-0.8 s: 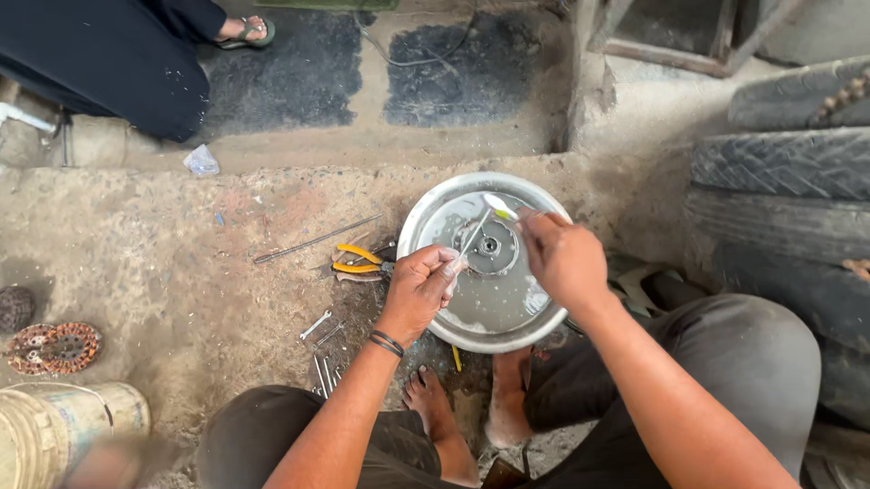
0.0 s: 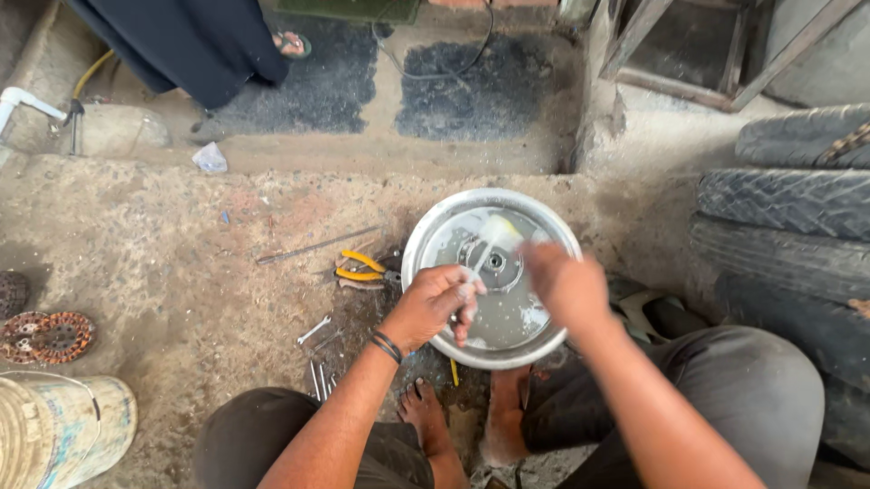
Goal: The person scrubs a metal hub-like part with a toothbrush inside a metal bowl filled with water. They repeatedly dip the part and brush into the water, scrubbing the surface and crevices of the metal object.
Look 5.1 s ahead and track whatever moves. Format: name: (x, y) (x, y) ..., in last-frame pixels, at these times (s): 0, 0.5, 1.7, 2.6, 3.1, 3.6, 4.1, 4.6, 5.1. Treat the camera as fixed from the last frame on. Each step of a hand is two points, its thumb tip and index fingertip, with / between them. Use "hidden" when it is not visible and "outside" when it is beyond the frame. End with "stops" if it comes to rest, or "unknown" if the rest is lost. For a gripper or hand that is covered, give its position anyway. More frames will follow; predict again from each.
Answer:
green and white toothbrush: (522, 249) (510, 252) (514, 263) (519, 261) (519, 262) (515, 266) (508, 264) (511, 265) (522, 266)
left hand: (471, 287)/(480, 297) (480, 279)/(491, 277) (487, 274)/(502, 251) (476, 276)/(484, 263) (476, 277)/(485, 258) (473, 277)/(482, 259) (470, 277)/(479, 262) (472, 280)/(480, 263) (456, 274)/(463, 273)
right hand: (534, 262)/(524, 247) (504, 264)/(513, 247) (526, 234)/(526, 260) (526, 232)/(525, 262) (527, 233)/(526, 264) (517, 239)/(518, 269) (518, 236)/(517, 265) (520, 236)/(518, 265) (507, 274)/(516, 299)

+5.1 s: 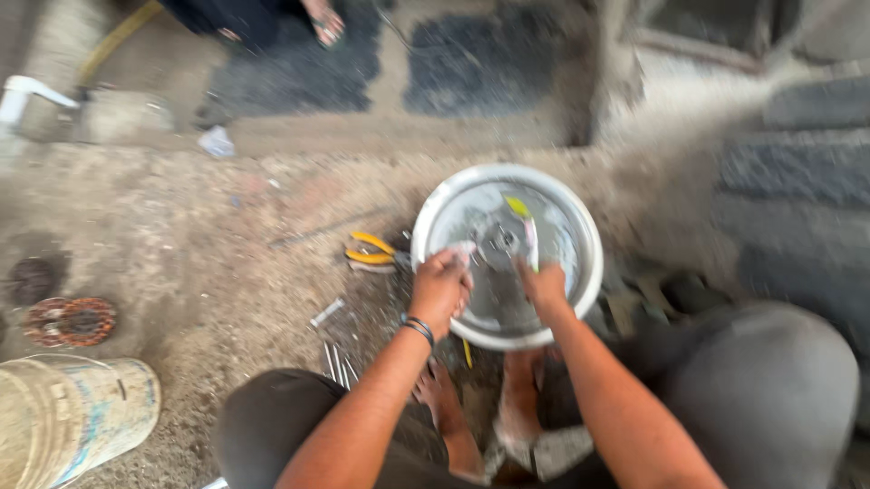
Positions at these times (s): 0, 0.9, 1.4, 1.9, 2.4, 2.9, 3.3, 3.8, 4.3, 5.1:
green and white toothbrush: (533, 254) (559, 266) (534, 257) (529, 272) (556, 243) (514, 277) (541, 287) (550, 249) (544, 257) (551, 239)
thin metal spoke: (479, 252) (477, 244) (483, 258) (491, 274) (501, 254) (460, 253) (481, 251) (508, 249) (508, 246) (507, 241)
left hand: (464, 266)/(471, 264) (471, 251)/(473, 243) (477, 252)/(479, 234) (471, 267)/(471, 253) (477, 265)/(477, 265) (458, 252)/(462, 255) (448, 262)/(448, 249) (491, 246)/(497, 245) (498, 256)/(502, 264) (491, 258)/(487, 259)
right hand: (518, 263)/(528, 288) (537, 259)/(536, 258) (513, 254)/(503, 252) (515, 269)/(502, 269) (537, 229)/(529, 233) (493, 272)/(486, 271) (524, 277)/(522, 278) (530, 253)/(531, 247) (551, 261)/(545, 251) (554, 268)/(543, 256)

